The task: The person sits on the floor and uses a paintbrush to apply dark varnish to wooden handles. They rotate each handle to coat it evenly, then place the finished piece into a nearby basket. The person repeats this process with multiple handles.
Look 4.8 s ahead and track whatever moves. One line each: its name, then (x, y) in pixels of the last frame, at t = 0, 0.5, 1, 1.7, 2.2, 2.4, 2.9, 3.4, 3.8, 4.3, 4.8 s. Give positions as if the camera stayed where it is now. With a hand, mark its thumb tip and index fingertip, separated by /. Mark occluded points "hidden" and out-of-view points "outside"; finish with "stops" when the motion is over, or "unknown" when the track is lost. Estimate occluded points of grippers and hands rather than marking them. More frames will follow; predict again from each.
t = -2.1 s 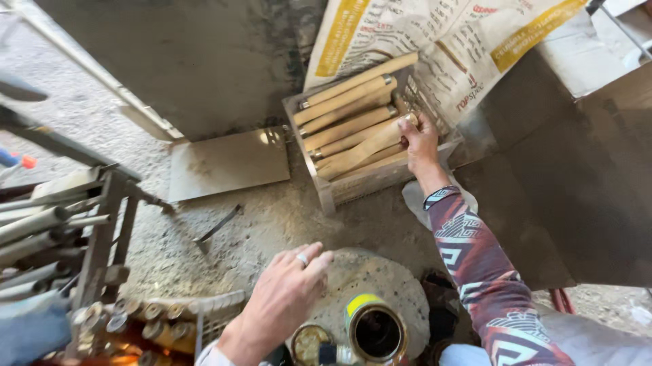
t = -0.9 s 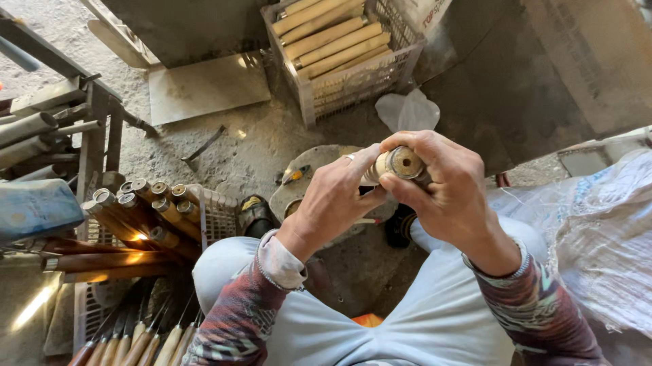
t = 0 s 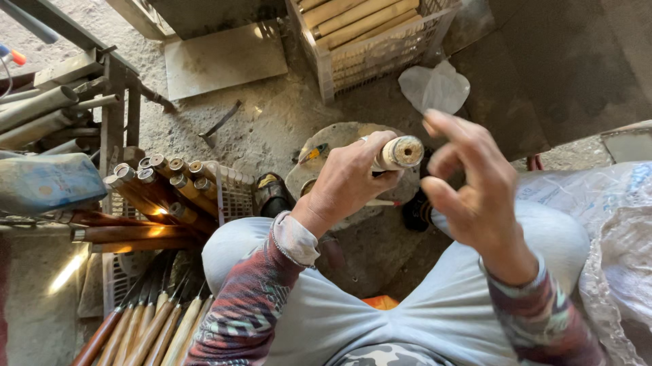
wooden handle with metal ferrule: (395, 156) (391, 150) (377, 112) (299, 126) (279, 161) (265, 124) (299, 202) (325, 243) (284, 208) (285, 206) (293, 215)
left hand: (400, 173)/(399, 140) (398, 168)/(397, 141) (403, 126)/(385, 95) (308, 77)/(292, 70) (258, 101)/(254, 85) (316, 167)/(290, 152) (314, 184)/(299, 169) (265, 147)/(258, 129) (247, 132)/(237, 115) (263, 153)/(248, 128) (294, 209)/(289, 167)
right hand: (432, 174)/(440, 128) (371, 224)/(368, 201) (373, 253)/(367, 233) (328, 213)/(324, 199) (329, 258)/(313, 229) (307, 226)/(301, 212) (316, 243)/(304, 235) (348, 272)/(323, 271) (331, 275)/(325, 259) (318, 261)/(322, 234) (354, 283)/(329, 274)

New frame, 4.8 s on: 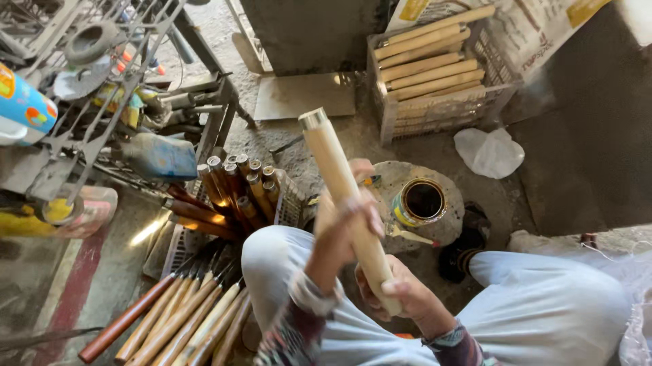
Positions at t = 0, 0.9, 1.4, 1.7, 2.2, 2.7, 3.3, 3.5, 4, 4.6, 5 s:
wooden handle with metal ferrule: (352, 211) (335, 181) (406, 163) (459, 130) (429, 156) (424, 170) (412, 179) (368, 201) (388, 130) (452, 138) (446, 151)
left hand: (364, 196)/(366, 166) (364, 182)/(353, 167) (406, 236)/(387, 225) (354, 236)/(347, 201) (399, 215)/(413, 214) (397, 229)/(404, 231) (363, 186)/(376, 178) (388, 163)/(378, 138) (441, 117)/(420, 94) (495, 132)/(478, 108) (478, 151)/(463, 130)
right hand: (388, 293)/(364, 283) (393, 308)/(395, 312) (422, 133)/(396, 111) (476, 76)/(450, 70) (403, 196)/(394, 164) (398, 186)/(400, 162) (397, 220)/(396, 199) (364, 252)/(366, 234) (418, 242)/(422, 233) (417, 243)/(423, 226) (418, 245)/(423, 223)

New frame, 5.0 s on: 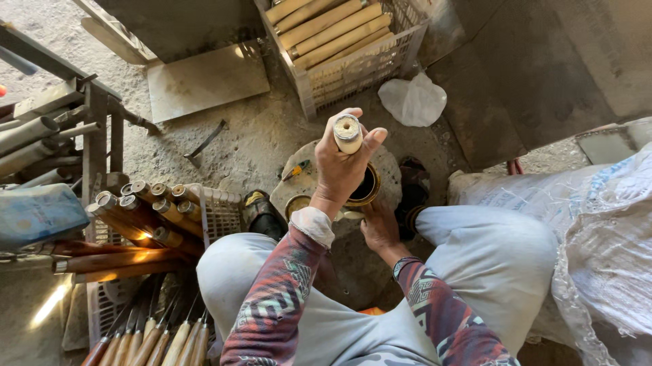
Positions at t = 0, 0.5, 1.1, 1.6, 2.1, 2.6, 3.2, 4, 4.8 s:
wooden handle with metal ferrule: (349, 140) (347, 144) (355, 164) (350, 158) (359, 168) (357, 157) (339, 152) (351, 163) (355, 170)
paintbrush with red-tipped handle: (352, 215) (352, 215) (352, 215) (355, 217) (357, 224) (347, 220) (370, 210) (372, 150) (368, 160)
left hand: (381, 132)/(360, 111) (375, 142)/(354, 121) (377, 172)/(358, 143) (370, 161)/(349, 146) (382, 166)/(360, 151) (375, 166)/(357, 140) (358, 152)/(337, 138) (371, 172)/(349, 149) (367, 178)/(353, 150)
right hand: (363, 221)/(361, 198) (362, 222)/(359, 201) (367, 222)/(362, 202) (363, 224)/(364, 221) (356, 224)/(352, 215) (360, 234)/(358, 224) (407, 241)/(401, 234) (391, 193)/(394, 186) (370, 187)/(371, 181)

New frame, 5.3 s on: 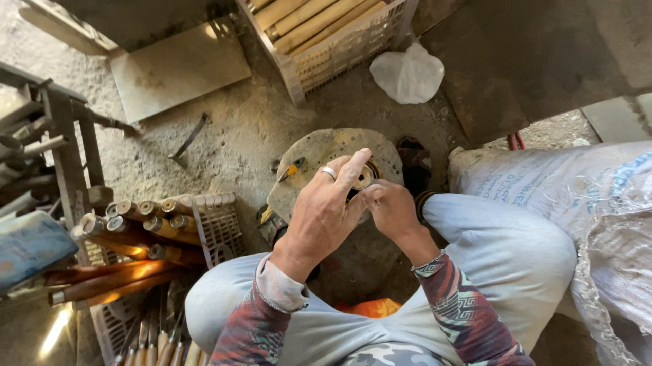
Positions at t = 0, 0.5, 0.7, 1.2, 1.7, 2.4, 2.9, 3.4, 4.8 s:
wooden handle with metal ferrule: (360, 178) (365, 174) (363, 171) (362, 170) (362, 170) (365, 171) (360, 165) (361, 168) (360, 174)
paintbrush with red-tipped handle: (377, 188) (373, 186) (388, 195) (427, 213) (397, 194) (402, 203) (372, 181) (388, 191) (451, 219)
left hand: (374, 194)/(363, 149) (364, 176)/(367, 147) (365, 169)/(359, 146) (362, 162)/(349, 156) (358, 162)/(348, 157) (362, 164)/(355, 152) stops
right hand: (363, 194)/(364, 192) (376, 190)/(375, 180) (398, 203)/(393, 191) (453, 228)/(442, 212) (410, 201)/(403, 189) (412, 207)/(407, 197) (366, 182)/(369, 171) (397, 195)/(390, 187) (495, 240)/(479, 222)

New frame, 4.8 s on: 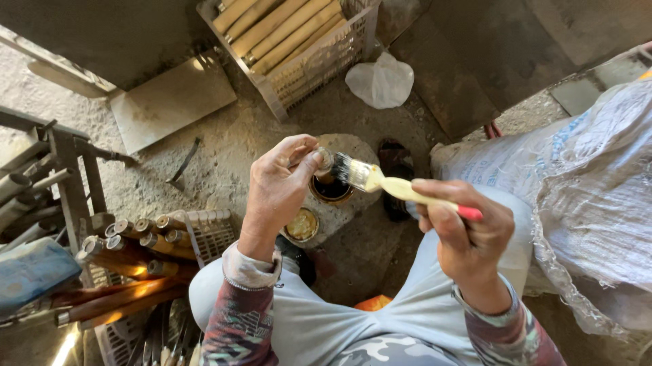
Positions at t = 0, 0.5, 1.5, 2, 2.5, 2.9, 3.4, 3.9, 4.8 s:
wooden handle with metal ferrule: (322, 163) (312, 145) (328, 158) (332, 163) (331, 163) (336, 166) (327, 164) (312, 159) (327, 158)
paintbrush with red-tipped handle: (397, 187) (361, 182) (362, 180) (395, 183) (387, 183) (398, 190) (369, 184) (350, 182) (367, 182)
left hand: (319, 152)/(316, 139) (311, 136)/(308, 121) (325, 171)/(331, 142) (329, 173)/(333, 145) (328, 175)/(330, 141) (330, 174)/(330, 140) (332, 174)/(324, 147) (326, 164)/(304, 146) (335, 165)/(316, 153)
right hand: (437, 201)/(422, 187) (372, 184)/(368, 179) (373, 180)/(367, 174) (429, 192)/(414, 182) (413, 193)/(401, 185) (425, 195)/(412, 186) (379, 187)/(375, 181) (343, 181)/(345, 176) (379, 185)/(374, 176)

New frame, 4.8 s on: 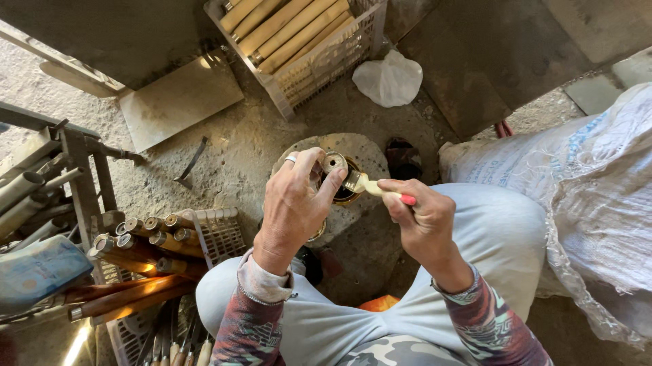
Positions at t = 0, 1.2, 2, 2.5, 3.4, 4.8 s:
wooden handle with metal ferrule: (334, 165) (323, 162) (323, 161) (323, 163) (324, 176) (324, 174)
paintbrush with red-tipped handle: (375, 188) (371, 190) (366, 183) (391, 186) (395, 199) (368, 197)
left hand: (342, 171)/(324, 159) (322, 170)/(311, 144) (321, 167)/(312, 143) (328, 172)/(316, 143) (334, 175)/(314, 156) (338, 170)/(321, 158)
right hand: (387, 192)/(382, 182) (377, 190)/(376, 183) (376, 188)/(372, 179) (420, 198)/(411, 185) (424, 209)/(417, 196) (380, 205)/(378, 193)

